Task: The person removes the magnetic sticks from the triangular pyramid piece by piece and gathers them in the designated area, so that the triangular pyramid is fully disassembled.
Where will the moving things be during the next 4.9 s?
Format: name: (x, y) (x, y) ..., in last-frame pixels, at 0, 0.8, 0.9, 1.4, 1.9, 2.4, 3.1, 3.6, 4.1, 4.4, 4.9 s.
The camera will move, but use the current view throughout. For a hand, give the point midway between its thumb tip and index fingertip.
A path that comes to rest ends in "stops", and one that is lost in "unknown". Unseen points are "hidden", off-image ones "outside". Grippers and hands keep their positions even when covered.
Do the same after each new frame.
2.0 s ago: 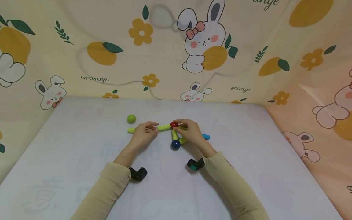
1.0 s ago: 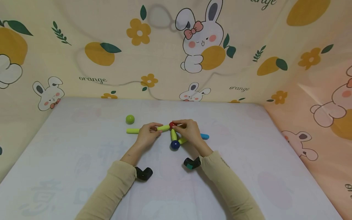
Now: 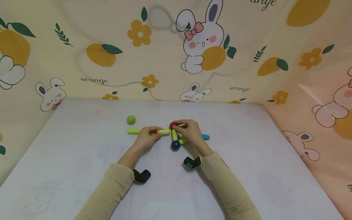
lime green magnetic stick: (163, 132) (157, 133) (156, 133) (148, 133) (141, 135) (137, 134) (134, 135) stops
left hand: (165, 131) (158, 133) (157, 133) (149, 133) (141, 134) (137, 134) (133, 135) (133, 134) (134, 132) (137, 130) (144, 130)
right hand: (176, 125) (177, 125) (177, 125) (177, 125) (177, 125) (177, 125) (177, 125) (177, 125) (177, 125) (180, 125) (184, 128)

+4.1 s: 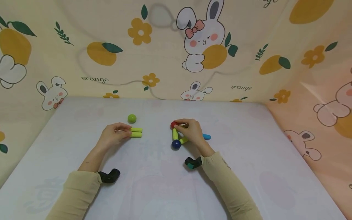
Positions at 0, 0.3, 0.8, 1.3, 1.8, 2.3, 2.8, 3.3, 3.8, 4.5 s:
red magnetic ball: (173, 125) (175, 125) (175, 125) (175, 125) (173, 127) (168, 131) (166, 132) (166, 133) stops
lime green magnetic stick: (175, 134) (175, 134) (175, 134) (175, 134) (174, 136) (172, 140) (171, 142) stops
dark blue magnetic ball: (176, 144) (176, 144) (176, 144) (176, 144) (176, 147) (176, 150) (177, 152) (177, 152) (182, 152) (182, 152)
lime green magnetic stick: hidden (184, 129) (184, 129) (184, 129) (183, 130) (179, 132) stops
left hand: (134, 131) (138, 129) (144, 129) (149, 129) (156, 130) (162, 130) (169, 131) (169, 133) stops
right hand: (178, 124) (181, 124) (185, 127) (187, 129) (186, 130) (183, 133) (180, 134) (180, 134) (181, 131) (187, 132)

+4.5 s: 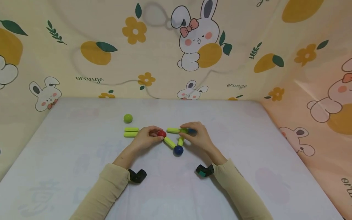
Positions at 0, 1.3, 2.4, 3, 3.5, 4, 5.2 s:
red magnetic ball: (162, 134) (162, 134) (161, 133) (160, 130) (158, 123) (158, 118) (157, 116)
dark blue magnetic ball: (178, 150) (180, 147) (185, 142) stops
lime green magnetic stick: (181, 141) (181, 141) (185, 133) stops
light blue magnetic stick: (192, 131) (192, 131) (193, 122) stops
left hand: (166, 134) (166, 134) (165, 133) (164, 130) (161, 122) (161, 118) (160, 117)
right hand: (184, 131) (176, 145) (179, 142) stops

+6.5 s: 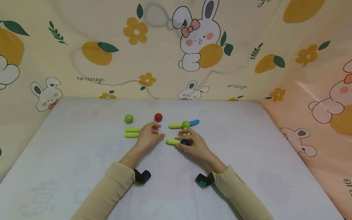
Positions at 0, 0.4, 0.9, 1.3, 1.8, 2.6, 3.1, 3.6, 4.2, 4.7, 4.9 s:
lime green magnetic stick: (173, 142) (174, 142) (172, 140) (172, 141) (171, 141) (168, 139) (167, 141) (166, 141) (166, 142) (163, 144) (160, 143)
dark blue magnetic ball: (185, 142) (185, 142) (183, 143) (183, 143) (181, 142) (178, 142) stops
lime green magnetic stick: (175, 126) (175, 126) (177, 125) (178, 125) (180, 124) (180, 125) (182, 124) stops
green magnetic ball: (186, 125) (186, 125) (187, 125) (188, 126) (189, 126) (190, 128) (192, 128) stops
light blue magnetic stick: (194, 123) (194, 123) (197, 125) (197, 125) (199, 127) (200, 129) (202, 131) stops
left hand: (165, 131) (168, 133) (174, 138) (174, 141) (171, 140) (170, 138) (169, 141) (170, 140) (169, 141) (166, 143) (163, 142)

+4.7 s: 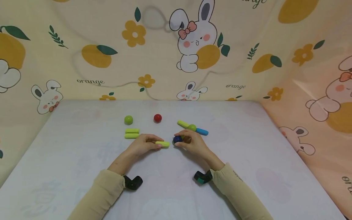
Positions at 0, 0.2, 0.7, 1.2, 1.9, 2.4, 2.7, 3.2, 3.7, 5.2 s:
lime green magnetic stick: (162, 144) (159, 143) (151, 141) (140, 140) (130, 142) (127, 143) stops
left hand: (165, 143) (162, 143) (154, 141) (144, 140) (133, 142) (131, 143) (129, 142) (128, 138) (134, 137) (151, 136)

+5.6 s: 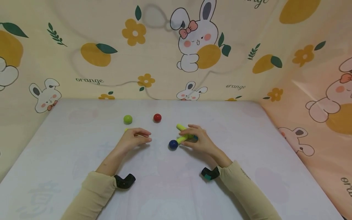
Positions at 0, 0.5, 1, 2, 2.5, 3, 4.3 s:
dark blue magnetic ball: (173, 145) (171, 144) (168, 142) (164, 142) (164, 142) (163, 143) (161, 131)
lime green magnetic stick: (183, 139) (182, 140) (178, 140) (175, 142) stops
green magnetic ball: (191, 136) (191, 138) (188, 140) stops
left hand: (154, 137) (156, 138) (161, 139) (168, 141) (168, 142) (167, 142) (165, 130)
right hand: (184, 139) (183, 141) (181, 141) (177, 141) stops

